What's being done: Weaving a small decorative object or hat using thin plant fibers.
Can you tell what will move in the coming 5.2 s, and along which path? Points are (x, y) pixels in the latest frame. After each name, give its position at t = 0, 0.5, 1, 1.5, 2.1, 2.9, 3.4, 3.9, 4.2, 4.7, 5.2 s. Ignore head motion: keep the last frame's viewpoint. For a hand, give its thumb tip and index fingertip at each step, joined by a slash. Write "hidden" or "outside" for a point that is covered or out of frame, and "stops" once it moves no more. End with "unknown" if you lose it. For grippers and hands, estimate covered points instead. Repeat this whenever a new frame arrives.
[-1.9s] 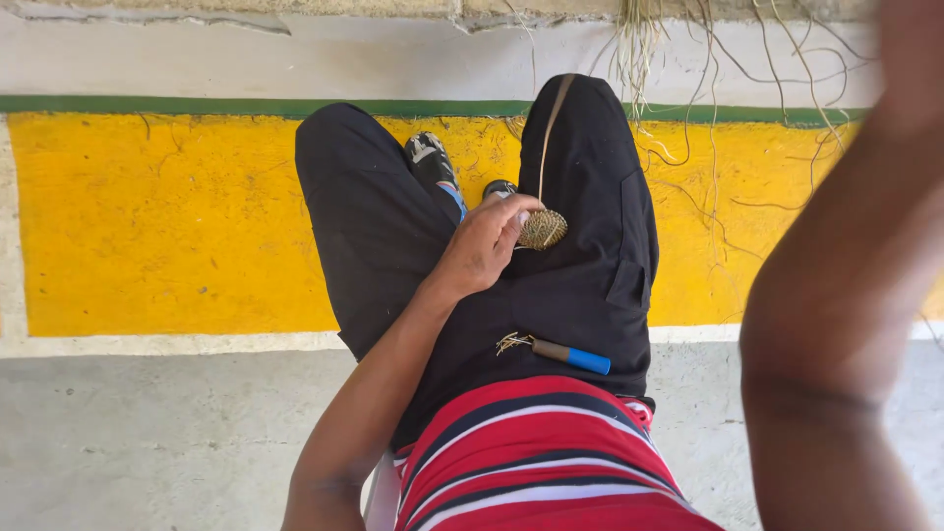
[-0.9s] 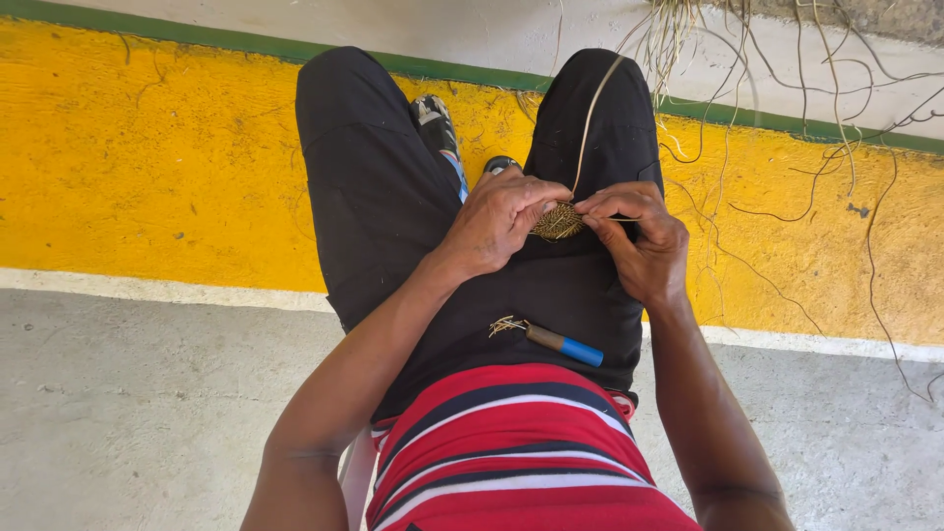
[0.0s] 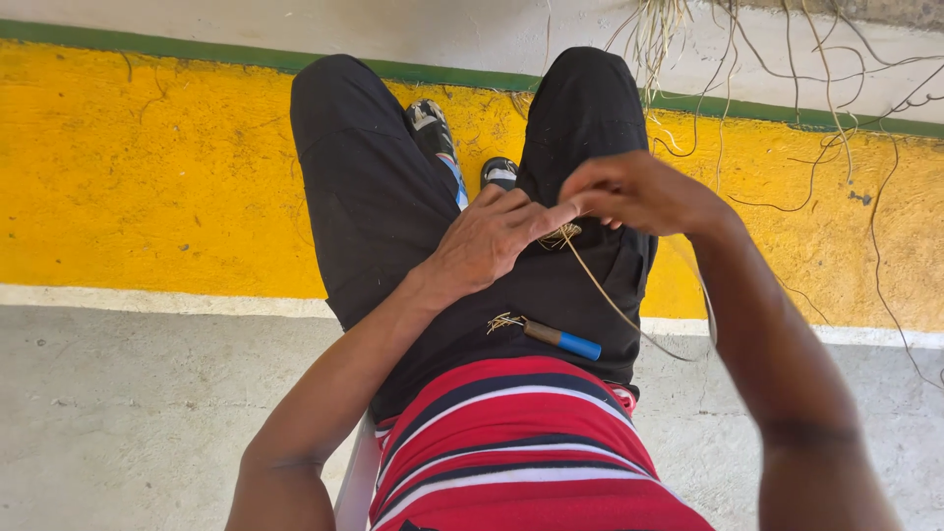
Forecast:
small woven fiber disc with trailing strand: (558, 232) (552, 232) (547, 233) (535, 217) (536, 220) (542, 216) (547, 218) (547, 219) (551, 214) (541, 223) (529, 200)
left hand: (532, 234)/(574, 203) (546, 259)/(599, 235) (518, 235)/(571, 208) (520, 218)/(550, 176) (530, 211)/(511, 196) (535, 209)/(542, 204) (538, 215)/(557, 202) (534, 216)/(557, 203) (533, 205)/(556, 191) (533, 213)/(550, 204) (521, 184)/(524, 175)
right hand: (580, 203)/(573, 203) (590, 69)/(593, 89) (549, 221)/(541, 218) (566, 181)/(558, 168) (560, 232)/(559, 214) (560, 152)/(555, 148) (593, 177)/(581, 161) outside/(526, 9) (564, 158)/(556, 157) outside unknown

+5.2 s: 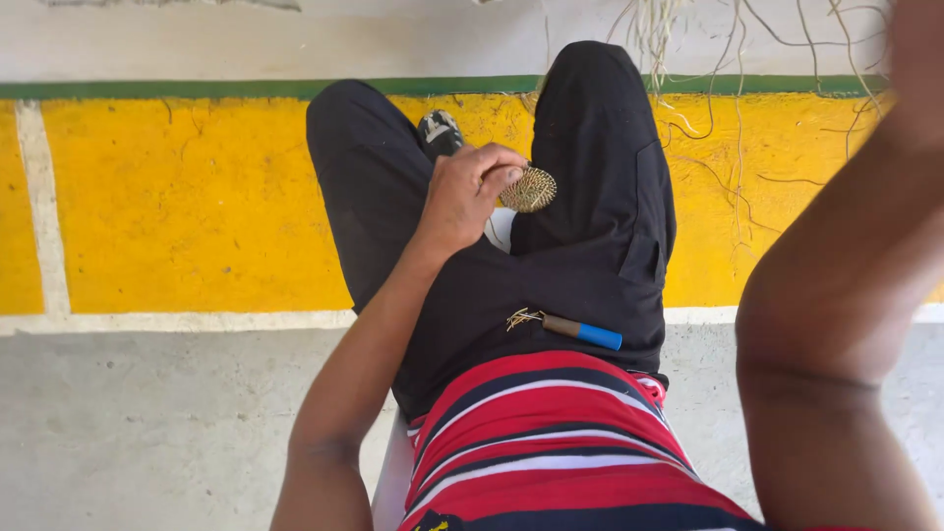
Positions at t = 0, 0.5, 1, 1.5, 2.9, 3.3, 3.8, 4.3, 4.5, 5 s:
small woven fiber disc with trailing strand: (528, 189) (527, 196) (533, 206) (534, 210) (553, 224) (538, 227) (524, 214) (519, 216) (535, 217) (533, 217)
left hand: (519, 173)/(521, 164) (514, 182)/(532, 169) (520, 185)/(538, 173) (521, 189)/(539, 176) (528, 194)/(546, 186) (514, 198)/(532, 185) (514, 211)/(525, 187) (521, 224)/(498, 210) (512, 224)/(519, 207) (521, 205)/(529, 193)

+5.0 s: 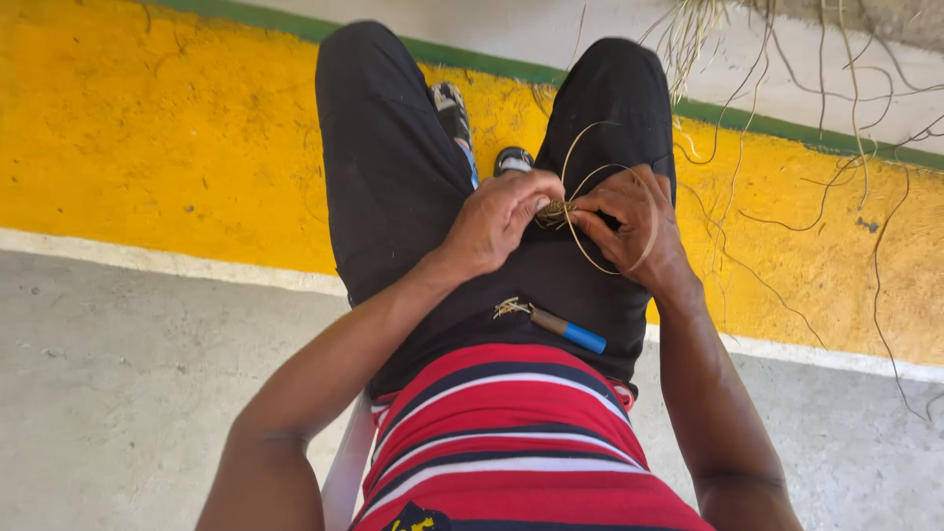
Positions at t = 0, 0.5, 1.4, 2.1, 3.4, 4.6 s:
small woven fiber disc with trailing strand: (553, 212) (554, 207) (561, 204) (561, 209) (552, 129) (456, 100)
left hand: (545, 197)/(556, 187) (554, 197)/(556, 192) (548, 197)/(570, 187) (549, 198)/(568, 191) (569, 167)/(538, 121) (437, 94)/(456, 90)
right hand: (572, 219)/(577, 205) (584, 157)/(575, 152) outside/(559, 15) unknown

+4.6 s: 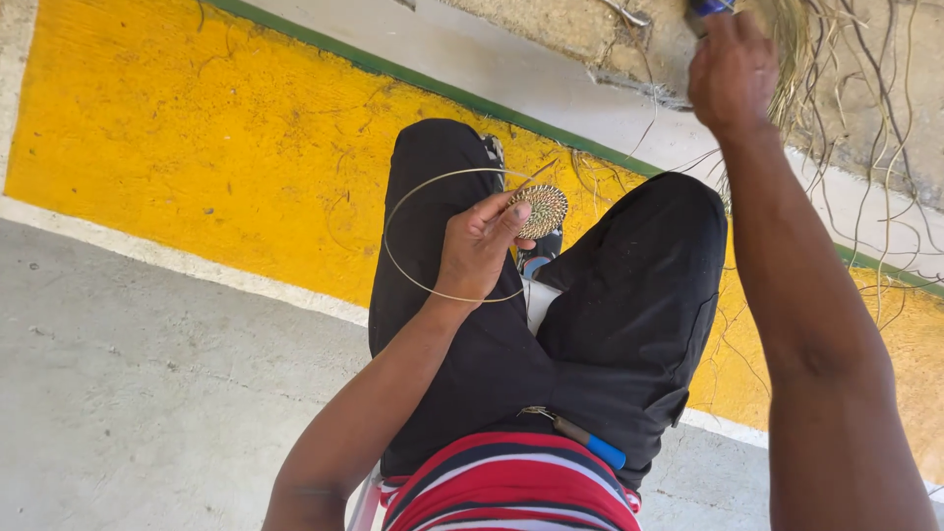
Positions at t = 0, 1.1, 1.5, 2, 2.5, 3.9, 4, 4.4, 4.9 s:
small woven fiber disc with trailing strand: (538, 211) (582, 286) (584, 301) (592, 273) (582, 277) (589, 257) (588, 261) (579, 243) (609, 273)
knife with pale wooden handle: hidden (649, 311) (650, 309) (647, 314) (643, 323) (637, 314) (638, 318) (720, 316) (668, 316)
left hand: (523, 206)/(538, 197) (578, 270)/(568, 271) (580, 283)/(571, 291) (580, 267)/(576, 271) (574, 270)/(567, 279) (566, 249)/(567, 263) (569, 254)/(568, 265) (564, 242)/(563, 231) (592, 288)/(607, 271)
right hand: (705, 50)/(707, 40) (606, 289)/(602, 282) (604, 286)/(601, 290) (611, 278)/(604, 282) (606, 290)/(598, 286) (601, 285)/(599, 280) (597, 282)/(595, 292) (736, 271)/(701, 252) (672, 305)/(660, 291)

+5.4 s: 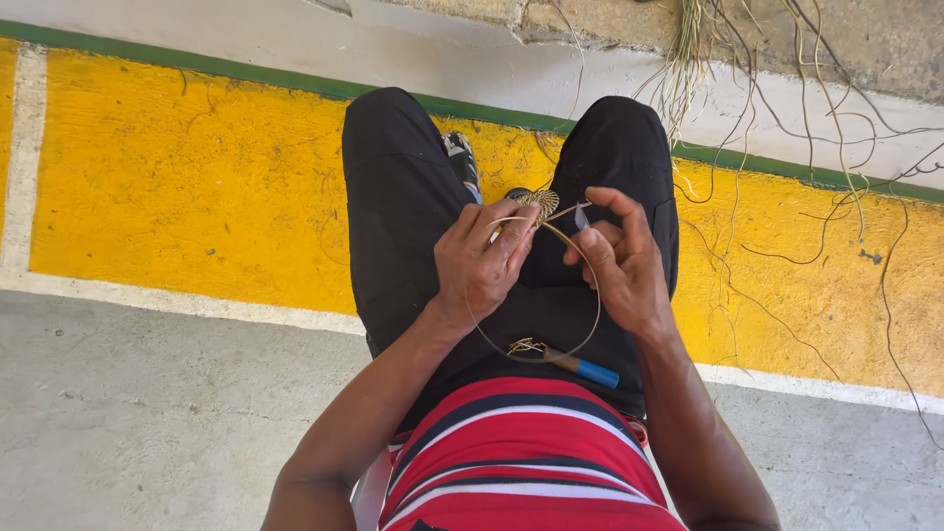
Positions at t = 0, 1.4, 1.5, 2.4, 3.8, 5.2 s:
small woven fiber disc with trailing strand: (538, 208) (552, 220) (553, 221) (551, 233) (532, 233) (530, 224)
knife with pale wooden handle: (593, 240) (591, 244) (592, 244) (615, 246) (586, 248) (584, 246)
left hand: (531, 228)/(536, 202) (544, 243)/(550, 218) (545, 244)/(551, 220) (544, 257)/(551, 231) (527, 251)/(533, 230) (521, 246)/(532, 222)
right hand: (585, 231)/(592, 195) (570, 251)/(588, 211) (571, 252)/(589, 209) (592, 258)/(593, 217) (568, 252)/(569, 231) (570, 254)/(573, 227)

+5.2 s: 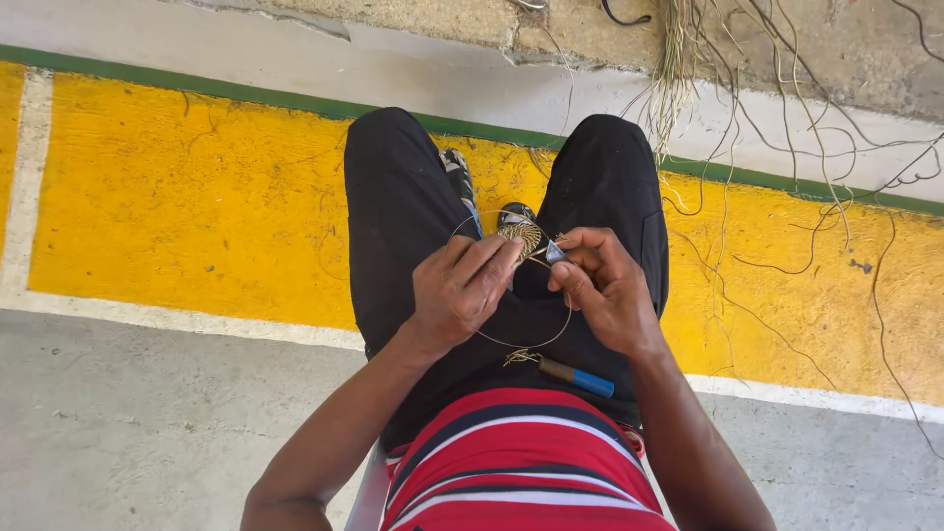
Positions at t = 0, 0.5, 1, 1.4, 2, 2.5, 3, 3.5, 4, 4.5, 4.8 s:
small woven fiber disc with trailing strand: (518, 239) (507, 241) (455, 207) (461, 189) (556, 200) (565, 241) (550, 259) (549, 263) (552, 260) (553, 233) (548, 234)
knife with pale wooden handle: (569, 260) (564, 252) (628, 89) (575, 26) (607, 13) (607, 13) hidden hidden hidden hidden hidden
left hand: (510, 261)/(519, 237) (504, 262)/(513, 238) (454, 216)/(453, 191) (457, 203)/(452, 183) (548, 210)/(555, 196) (568, 242)/(562, 228) (552, 265)/(547, 250) (557, 273)/(545, 262) (558, 262)/(547, 242) (557, 236)/(550, 227) (552, 240)/(550, 227)
right hand: (559, 267)/(562, 242) (558, 261)/(551, 240) (622, 85)/(626, 83) (572, 40)/(568, 28) (558, 220)/(563, 191) (575, 250)/(575, 230) (562, 266)/(569, 256) (565, 271)/(571, 259) (572, 266)/(573, 254) (552, 384)/(552, 352) (564, 368)/(569, 337)

